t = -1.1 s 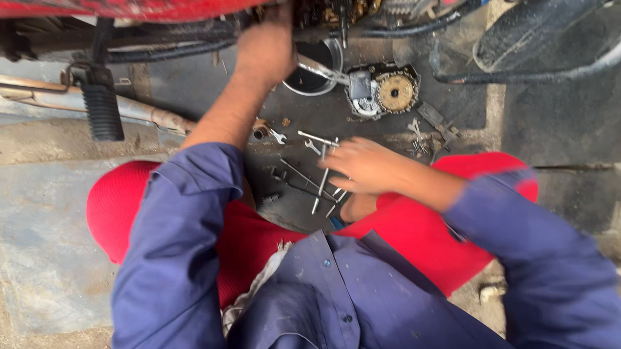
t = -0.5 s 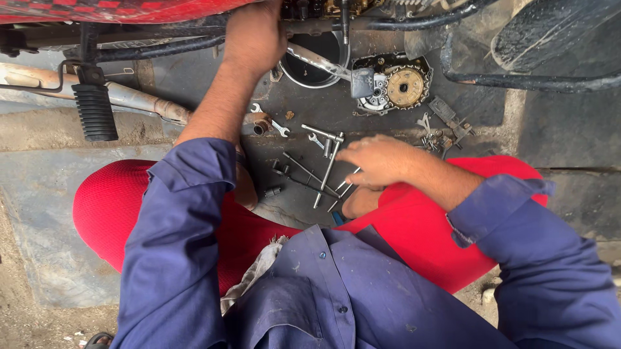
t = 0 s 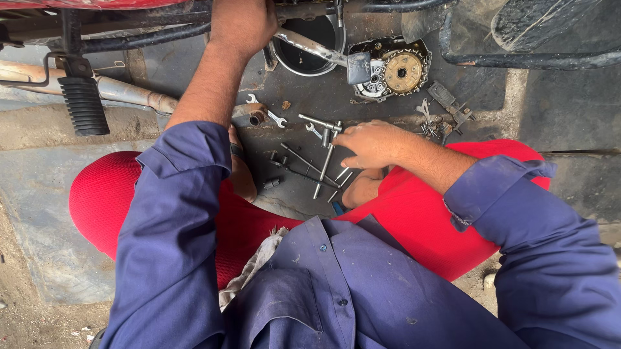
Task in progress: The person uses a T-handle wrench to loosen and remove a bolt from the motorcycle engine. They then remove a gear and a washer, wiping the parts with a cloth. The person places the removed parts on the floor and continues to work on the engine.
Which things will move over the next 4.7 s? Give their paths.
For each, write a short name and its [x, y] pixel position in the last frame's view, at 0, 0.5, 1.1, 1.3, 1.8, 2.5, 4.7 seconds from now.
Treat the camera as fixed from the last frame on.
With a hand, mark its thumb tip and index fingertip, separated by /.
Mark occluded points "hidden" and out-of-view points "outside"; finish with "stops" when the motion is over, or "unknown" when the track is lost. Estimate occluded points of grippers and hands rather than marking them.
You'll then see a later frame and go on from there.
white cloth rag: [252, 264] [252, 264] [264, 231] [325, 142] [357, 118] [315, 190] [262, 155]
right hand: [345, 166]/[336, 142] [348, 168]/[337, 143] [332, 179]/[321, 150] [340, 148]/[308, 113] [344, 146]/[341, 123] [317, 178]/[288, 136] [480, 198]/[487, 189]

